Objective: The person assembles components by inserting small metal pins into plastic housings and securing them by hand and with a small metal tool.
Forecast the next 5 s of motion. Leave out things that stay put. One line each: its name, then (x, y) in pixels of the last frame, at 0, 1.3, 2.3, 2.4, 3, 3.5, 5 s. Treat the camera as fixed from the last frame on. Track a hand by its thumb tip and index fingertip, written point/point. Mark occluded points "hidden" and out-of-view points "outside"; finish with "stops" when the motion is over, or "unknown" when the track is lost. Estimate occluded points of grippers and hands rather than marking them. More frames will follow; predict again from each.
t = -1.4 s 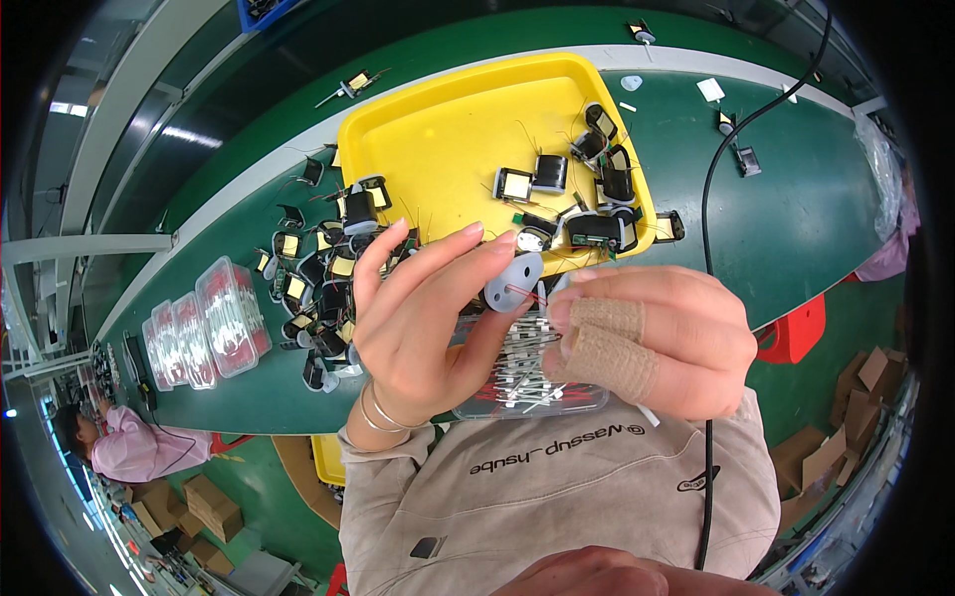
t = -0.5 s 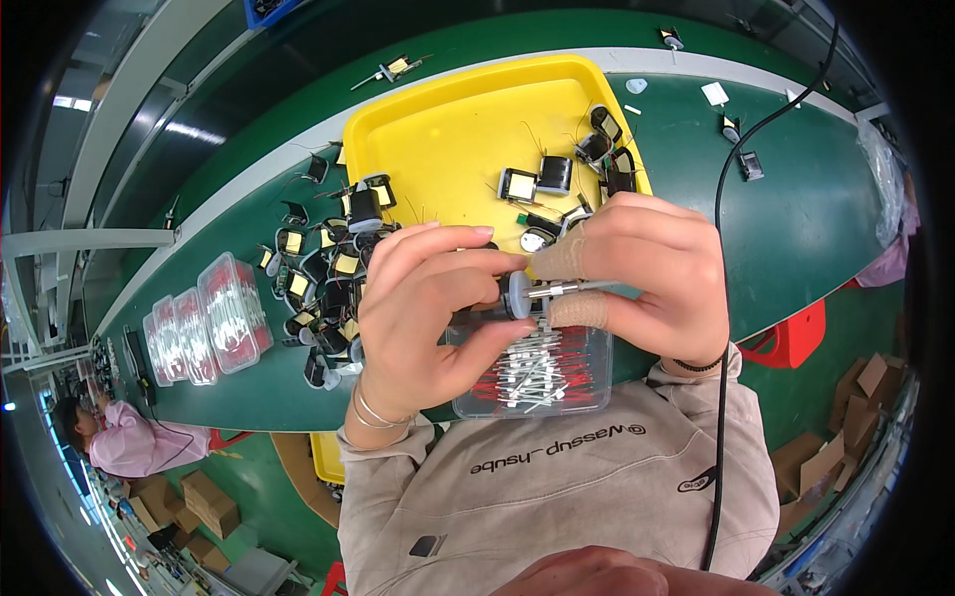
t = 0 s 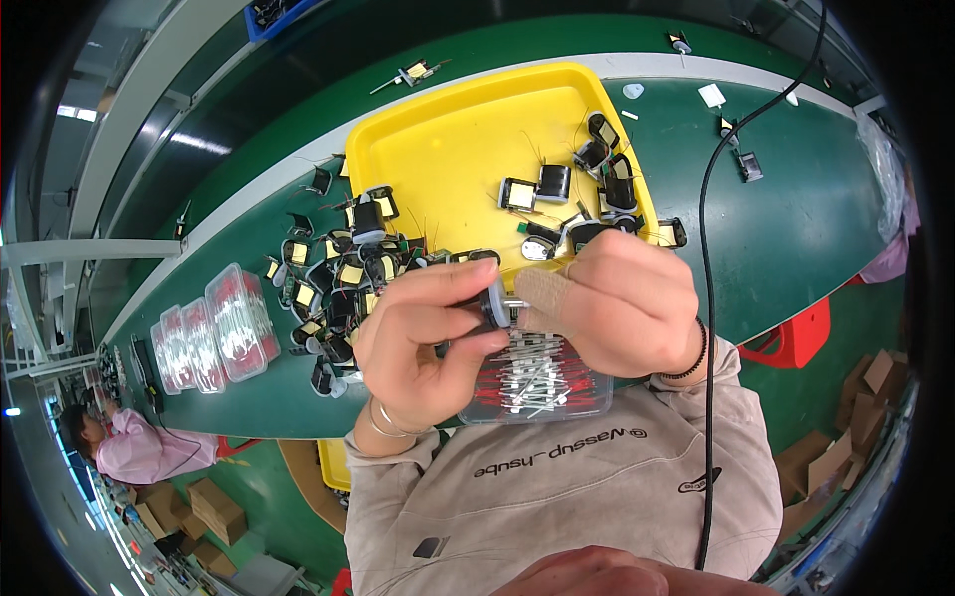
black housing with grey cap: (486, 305) (409, 48) (409, 48) (409, 48) (409, 48) (409, 48) hidden
black housing with grey cap: (518, 195) (518, 195) (478, 221) (476, 224) (462, 283) (493, 303) (512, 303)
metal pin with red wires: (522, 305) (371, 59) (371, 59) (371, 59) (371, 59) (371, 59) hidden
metal pin with red wires: hidden hidden hidden hidden (538, 212) (555, 244) (628, 283)
left hand: (504, 315)/(463, 313) (423, 92)/(417, 68) (485, 237)/(453, 173) (472, 248)/(447, 183) (468, 321)/(456, 258) (508, 343)/(503, 279) (529, 309)/(520, 262)
right hand: (558, 308)/(540, 273) (696, 106)/(704, 35) (558, 375)/(520, 365) (555, 375)/(518, 365) (579, 210)/(553, 175) (571, 265)/(549, 164) (594, 292)/(599, 259)

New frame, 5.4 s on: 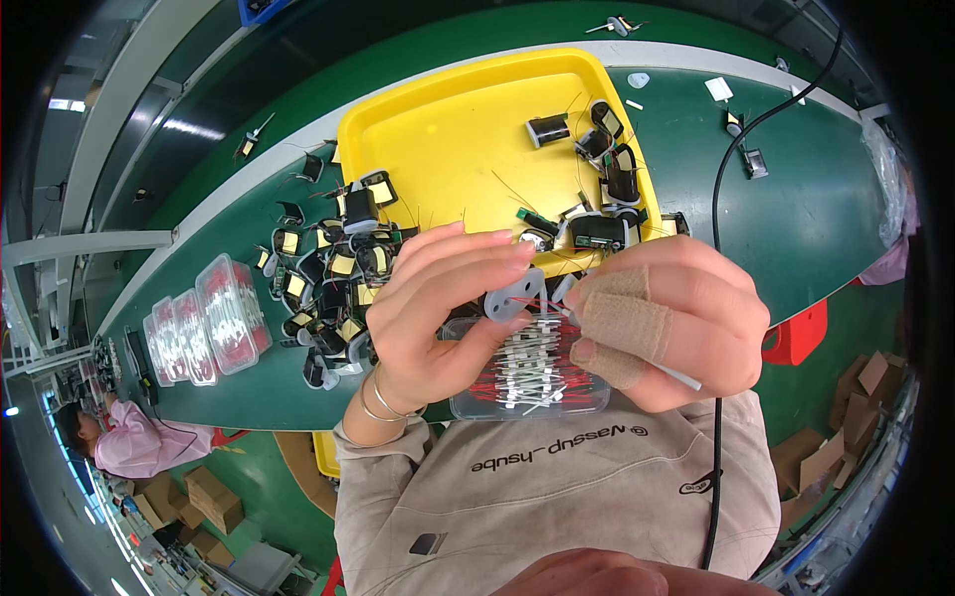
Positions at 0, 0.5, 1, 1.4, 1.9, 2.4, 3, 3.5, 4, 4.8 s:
black housing with grey cap: (510, 297) (505, 297) (504, 297) (503, 296) (507, 299) (503, 304) (496, 309) (495, 311) (482, 300) (491, 322)
metal pin with red wires: (627, 349) (607, 373) (601, 373) (611, 351) (601, 366) (602, 372) (573, 404) (538, 358) (550, 298) (520, 326)
left hand: (518, 303)/(516, 257) (510, 299)/(509, 259) (512, 300)/(509, 255) (511, 302)/(507, 256) (512, 305)/(511, 257) (510, 310)/(509, 262) (512, 313)/(503, 263) (511, 318)/(498, 270) (513, 310)/(459, 285) (502, 334)/(459, 320)
right hand: (580, 341)/(587, 306) (568, 367)/(568, 336) (574, 353)/(569, 331) (576, 346)/(565, 319) (575, 358)/(563, 321) (581, 356)/(560, 329) (571, 373)/(555, 374) (569, 380)/(553, 378) (555, 323)/(537, 235) (558, 328)/(539, 301)

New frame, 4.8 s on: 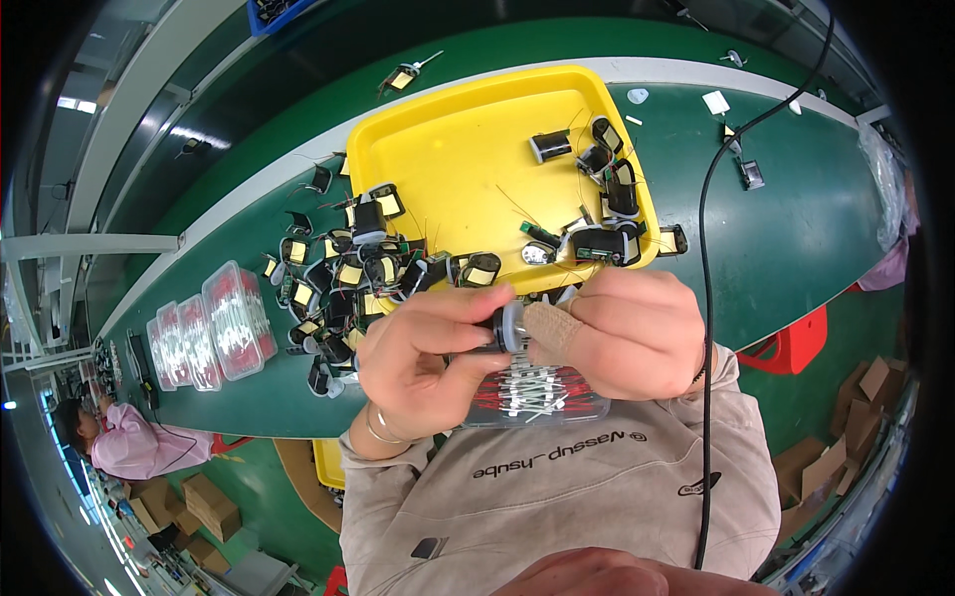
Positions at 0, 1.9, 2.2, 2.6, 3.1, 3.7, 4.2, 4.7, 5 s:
black housing with grey cap: (500, 328) (415, 85) stops
black housing with grey cap: (551, 146) (539, 134) (472, 153) (440, 243) (374, 348) (486, 314) (503, 314) (521, 311) (508, 306)
metal pin with red wires: (527, 332) (462, 68) stops
metal pin with red wires: hidden hidden hidden hidden (558, 336) (553, 260) (641, 212) (620, 236) (625, 276)
left hand: (510, 340)/(469, 326) (532, 153)/(524, 117) (484, 170)/(471, 109) (469, 263)/(460, 203) (372, 352)/(372, 322) (508, 371)/(504, 297) (515, 349)/(514, 293) (539, 311)/(524, 272) (528, 303)/(509, 265)
right hand: (563, 336)/(546, 308) (735, 530)/(770, 401) (587, 405)/(578, 318) (545, 350)/(488, 319) (585, 315)/(541, 267) (547, 277)/(546, 120) (619, 214)/(623, 190) (574, 251)/(575, 205) (592, 267)/(582, 243)

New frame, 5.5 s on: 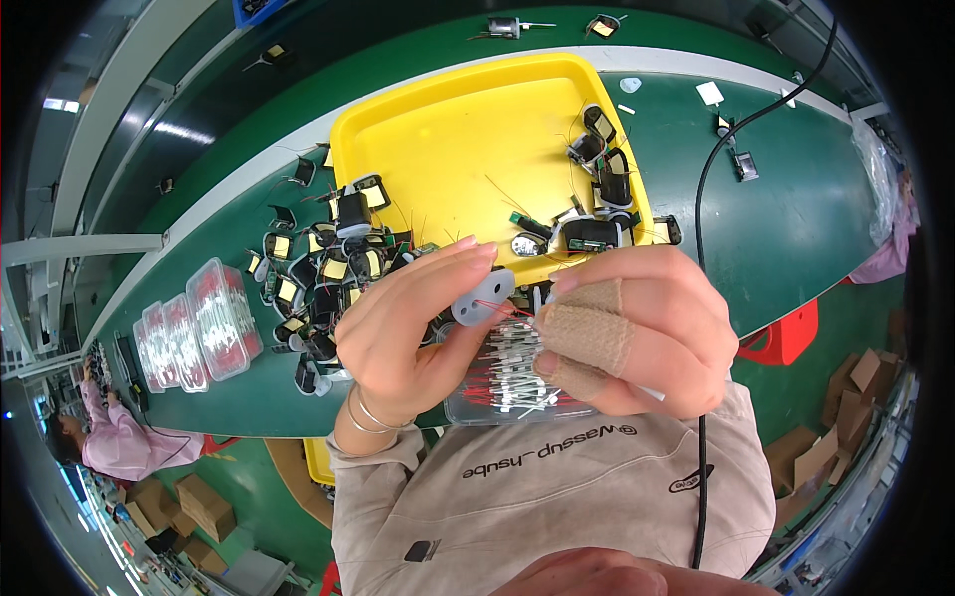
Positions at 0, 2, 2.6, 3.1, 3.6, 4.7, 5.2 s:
black housing with grey cap: (480, 298) (471, 314) (470, 310) (471, 297) (500, 311) (453, 343) (451, 393)
metal pin with red wires: (597, 358) (545, 398) (552, 389) (569, 367) hidden (513, 330) (498, 404)
left hand: (495, 288)/(478, 254) (487, 290)/(466, 257) (481, 286)/(463, 254) (466, 277)/(456, 247) (479, 283)/(475, 245) (491, 311)/(454, 294) (489, 349)/(462, 318)
right hand: (543, 336)/(555, 316) (558, 350)/(546, 333) (564, 349)/(548, 328) (556, 344)/(544, 328) (534, 340)/(521, 312) (542, 294)/(538, 256) (562, 340)/(548, 328)

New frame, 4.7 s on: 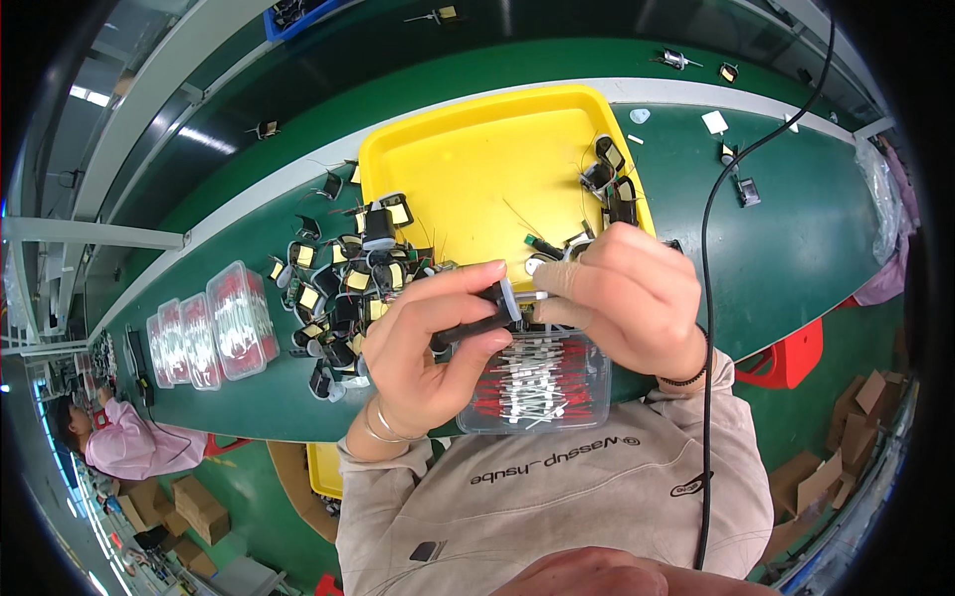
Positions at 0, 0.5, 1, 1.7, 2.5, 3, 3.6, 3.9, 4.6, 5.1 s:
black housing with grey cap: (492, 305) (492, 338) (470, 328) (414, 65) (463, 56) stops
black housing with grey cap: (549, 249) (549, 249) hidden hidden (496, 167) (393, 218) (478, 252) (458, 268) (496, 316) (535, 292)
metal pin with red wires: (537, 297) (528, 353) (512, 356) (436, 41) (484, 30) stops
metal pin with red wires: hidden hidden hidden hidden hidden (580, 308) (501, 323) (535, 219) (596, 233) (655, 249)
left hand: (507, 317)/(476, 299) (504, 350)/(482, 321) (501, 311)/(481, 286) (435, 79)/(413, 54) (510, 192)/(521, 149) (381, 257)/(333, 148) (473, 281)/(457, 194) (459, 294)/(467, 233) (503, 348)/(522, 298) (538, 302)/(521, 248)
right hand: (554, 302)/(551, 266) (571, 346)/(558, 332) (527, 298)/(530, 271) (601, 281)/(605, 207) (548, 375)/(514, 360) (628, 292)/(646, 191) (538, 284)/(542, 258) (588, 203)/(590, 184) (568, 277)/(550, 224) (610, 270)/(644, 219)

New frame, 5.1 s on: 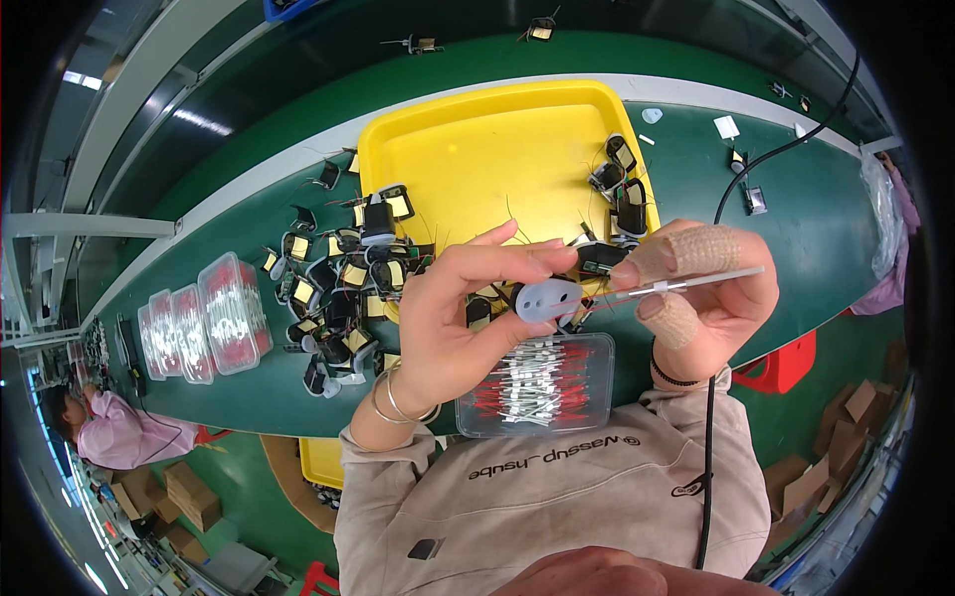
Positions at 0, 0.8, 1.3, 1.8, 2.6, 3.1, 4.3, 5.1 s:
black housing with grey cap: (543, 301) (530, 300) hidden hidden (526, 311) (517, 307) (509, 313) (518, 318)
metal pin with red wires: (683, 282) (658, 355) (641, 386) (638, 389) (636, 371) (619, 390) (572, 307) (545, 323)
right hand: (634, 299)/(675, 249) (592, 337)/(623, 304) (593, 370)/(596, 339) (586, 367)/(598, 344) (596, 366)/(596, 340) (596, 364)/(590, 338) (576, 334)/(582, 273) (588, 322)/(571, 289)

